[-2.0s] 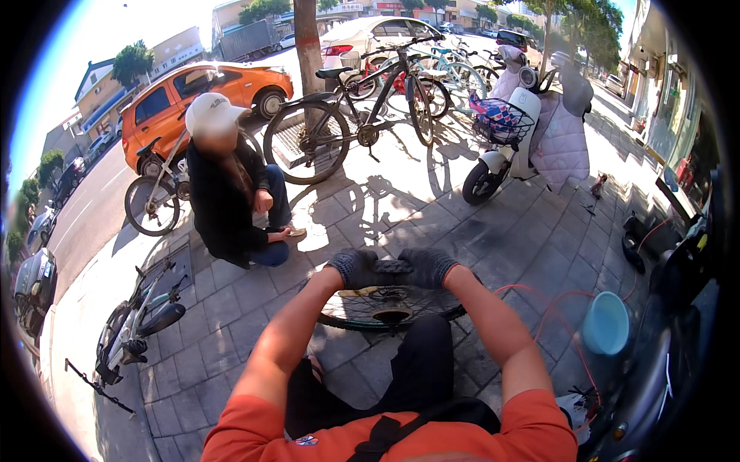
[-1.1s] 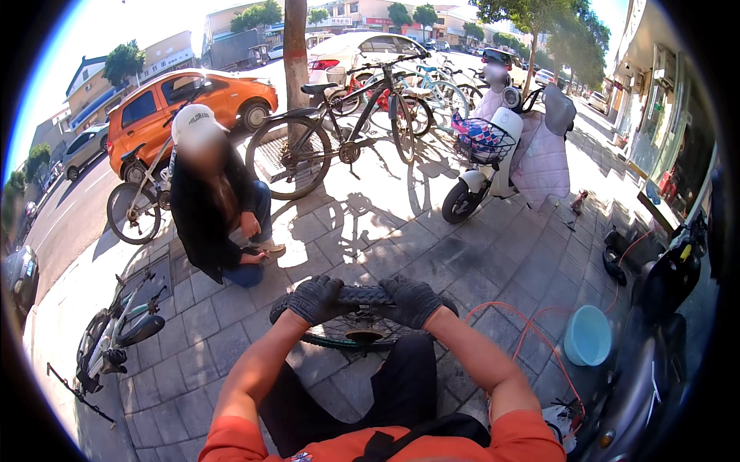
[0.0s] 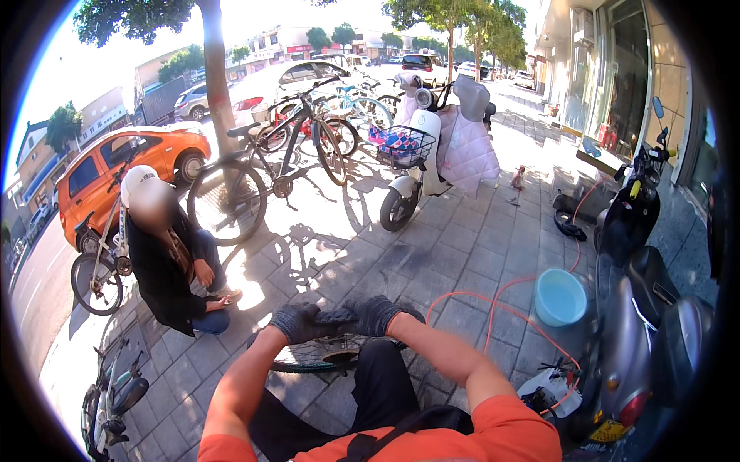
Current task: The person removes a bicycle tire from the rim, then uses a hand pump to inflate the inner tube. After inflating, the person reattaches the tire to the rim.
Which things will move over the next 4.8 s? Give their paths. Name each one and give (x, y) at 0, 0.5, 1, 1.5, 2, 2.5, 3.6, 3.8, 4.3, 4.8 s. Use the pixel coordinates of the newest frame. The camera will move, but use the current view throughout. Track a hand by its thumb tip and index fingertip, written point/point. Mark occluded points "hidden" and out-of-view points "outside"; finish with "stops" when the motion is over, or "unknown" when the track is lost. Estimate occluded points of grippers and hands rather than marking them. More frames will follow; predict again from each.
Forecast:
bicycle wheel with knobby black tire: (332, 340) (335, 342) (337, 336) (335, 334) (325, 337) (327, 334) (325, 334) (326, 335) (305, 340) (301, 337)
left hand: (337, 331)/(315, 321) (334, 337)/(317, 327) (343, 326)/(324, 316) (332, 326)/(316, 298) (313, 334)/(295, 318) (326, 331)/(307, 323) (292, 321)/(278, 306) (284, 322)/(271, 307) (277, 330)/(263, 314) (268, 319)/(251, 302)
right hand: (344, 329)/(350, 309) (346, 333)/(353, 318) (352, 325)/(358, 310) (349, 318)/(355, 302) (342, 326)/(347, 307) (345, 328)/(352, 310) (356, 315)/(362, 301) (350, 317)/(355, 302) (337, 316)/(344, 300) (333, 300)/(339, 285)

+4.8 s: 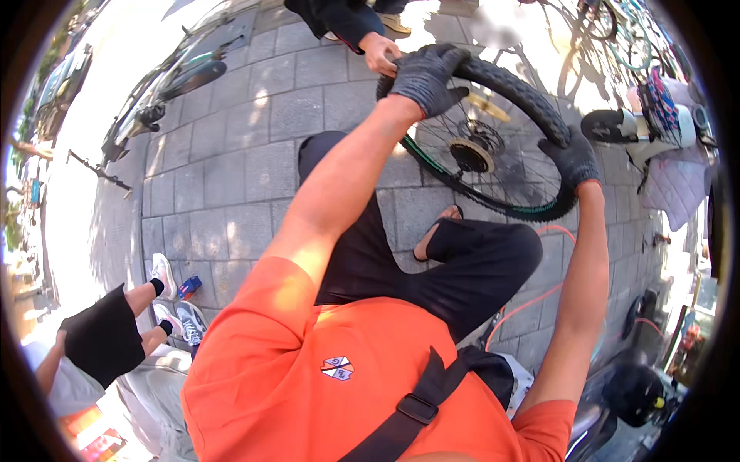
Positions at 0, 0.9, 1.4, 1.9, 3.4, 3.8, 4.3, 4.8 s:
bicycle wheel with knobby black tire: (480, 139) (499, 127) (499, 123) (480, 109) (491, 120) (495, 113) (496, 110) (490, 114)
left hand: (469, 88)/(469, 53) (444, 50)/(438, 24) (462, 71)/(448, 44) (421, 69)/(407, 55) (481, 62)/(468, 48) (470, 54)/(456, 40) (476, 62)/(467, 43) (476, 57)/(468, 37)
right hand: (545, 144)/(559, 137) (579, 155)/(587, 141) (545, 90)/(554, 60) (538, 152)/(531, 157) (416, 118)/(415, 112) (471, 68)/(454, 65) (469, 68)/(455, 63) (460, 67)/(451, 57)

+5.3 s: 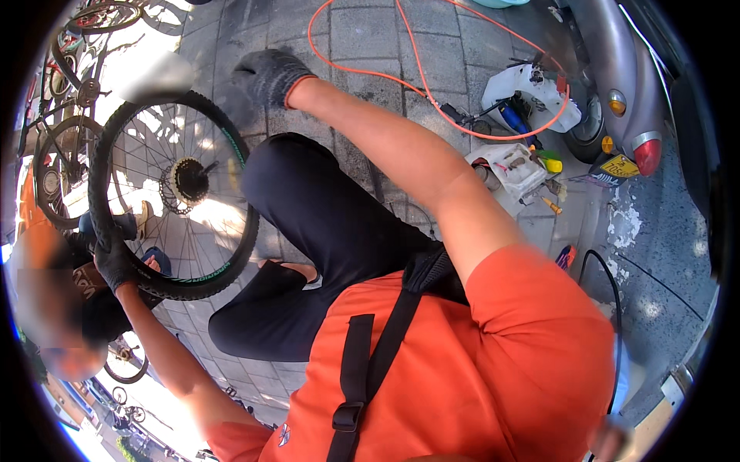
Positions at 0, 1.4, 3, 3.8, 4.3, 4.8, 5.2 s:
bicycle wheel with knobby black tire: (177, 188) (178, 185) (151, 220) (168, 248) (163, 239) (167, 239) (178, 259)
tire inflator gun with round gauge and orange air hose: (459, 118) (459, 118) (204, 253) (230, 240) (230, 224) (224, 234) (223, 260)
left hand: (116, 226)/(112, 227) (116, 231)/(113, 230) (124, 250)/(119, 251) (130, 232)/(130, 238) (132, 232)/(132, 230) (136, 238)/(136, 236) (148, 250)/(147, 234)
right hand: (238, 84)/(243, 82) (505, 103)/(498, 105) (153, 235)/(160, 232) (162, 187)/(162, 198) (178, 193)/(165, 188) (167, 203)/(176, 203) (190, 231)/(194, 228)

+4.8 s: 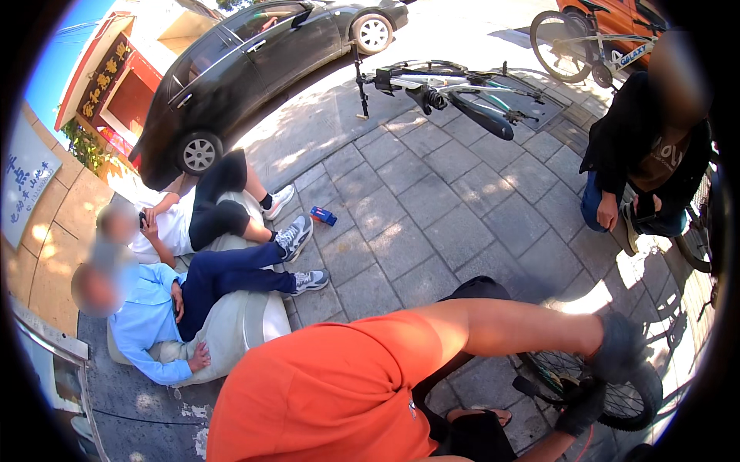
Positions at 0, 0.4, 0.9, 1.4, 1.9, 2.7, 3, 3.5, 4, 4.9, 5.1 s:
bicycle wheel with knobby black tire: (587, 385) (578, 360) (595, 385) (595, 376) (594, 379) (602, 368) (597, 367) (598, 362) (600, 366) (602, 346) (602, 346)
tire inflator gun with round gauge and orange air hose: (538, 393) (530, 377) (515, 367) (528, 398) (545, 420) (547, 429) (549, 440) (552, 438) (556, 434) (566, 389) (570, 392)
left hand: (619, 376)/(624, 359) (605, 373)/(615, 355) (611, 370)/(618, 354) (623, 339)/(633, 318) (631, 350)/(637, 321) (633, 345)/(646, 312) (631, 346)/(642, 315) (630, 345)/(642, 312) (627, 345)/(639, 310) (628, 302)/(629, 273) (629, 304)/(633, 275)
right hand: (601, 379)/(594, 376) (574, 370)/(572, 366) (504, 383)/(521, 381) (514, 435)/(535, 421) (533, 454)/(545, 453) (534, 455)/(544, 455) (535, 457)/(544, 457) (536, 457)/(546, 454) (540, 451)/(543, 454) (547, 419)/(550, 420) (549, 417)/(552, 420)

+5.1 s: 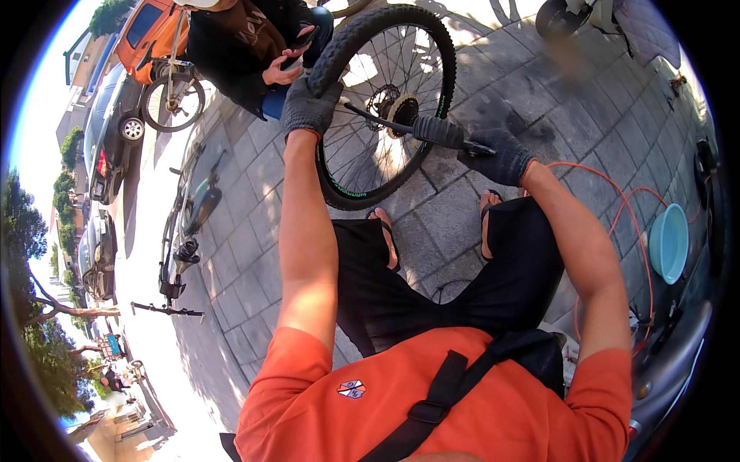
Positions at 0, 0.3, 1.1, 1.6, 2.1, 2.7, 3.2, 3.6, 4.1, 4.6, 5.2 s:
bicycle wheel with knobby black tire: (387, 109) (387, 108) (389, 112) (386, 109) (387, 108) (385, 106) (381, 111) (381, 117) (374, 117) (440, 143) (455, 146)
tire inflator gun with round gauge and orange air hose: (446, 135) (460, 126) (476, 111) (484, 108) (490, 108) (487, 108) (486, 107) (488, 106) (488, 104) hidden hidden
left hand: (341, 85)/(320, 82) (345, 86)/(321, 81) (350, 75)/(324, 70) (350, 73)/(321, 64) (359, 71)/(329, 67) (354, 71)/(328, 69) (348, 76)/(326, 76) (351, 74)/(327, 74) (346, 78)/(324, 78) (523, 129)/(502, 106) (540, 148)/(527, 119)
right hand: (463, 157)/(470, 152) (467, 158)/(477, 162) (477, 138)/(469, 146) (483, 137)/(474, 148) (486, 133)/(487, 146) (483, 135)/(489, 146) (482, 136)/(489, 142) (483, 134)/(491, 144) (483, 134)/(486, 143) (591, 158)/(581, 162) (596, 162)/(589, 166)

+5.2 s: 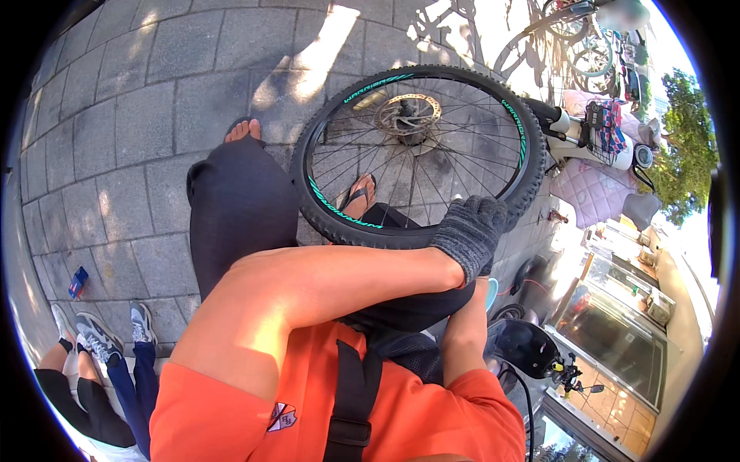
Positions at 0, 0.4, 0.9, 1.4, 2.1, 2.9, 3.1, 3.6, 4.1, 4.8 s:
bicycle wheel with knobby black tire: (417, 152) (417, 157) (456, 81) (424, 60) (420, 57) (419, 55) (420, 57) (422, 61) (412, 41) (407, 43)
tire inflator gun with round gauge and orange air hose: hidden hidden (508, 157) (477, 129) (461, 125) (455, 123) (453, 124) (460, 133) (449, 136) (451, 136)
left hand: (492, 231)/(499, 203) (489, 235)/(495, 208) (486, 54)/(460, 11) (428, 1)/outside outside outside outside (431, 4)/outside (433, 6)/outside (426, 5)/outside
right hand: (482, 236)/(474, 233) (480, 237)/(473, 235) (492, 176)/(484, 176) (456, 154)/(449, 160) (438, 149)/(438, 166) (436, 154)/(431, 155) (434, 154)/(429, 153) (439, 160)/(434, 161) (429, 158)/(433, 167) (433, 161)/(429, 159)

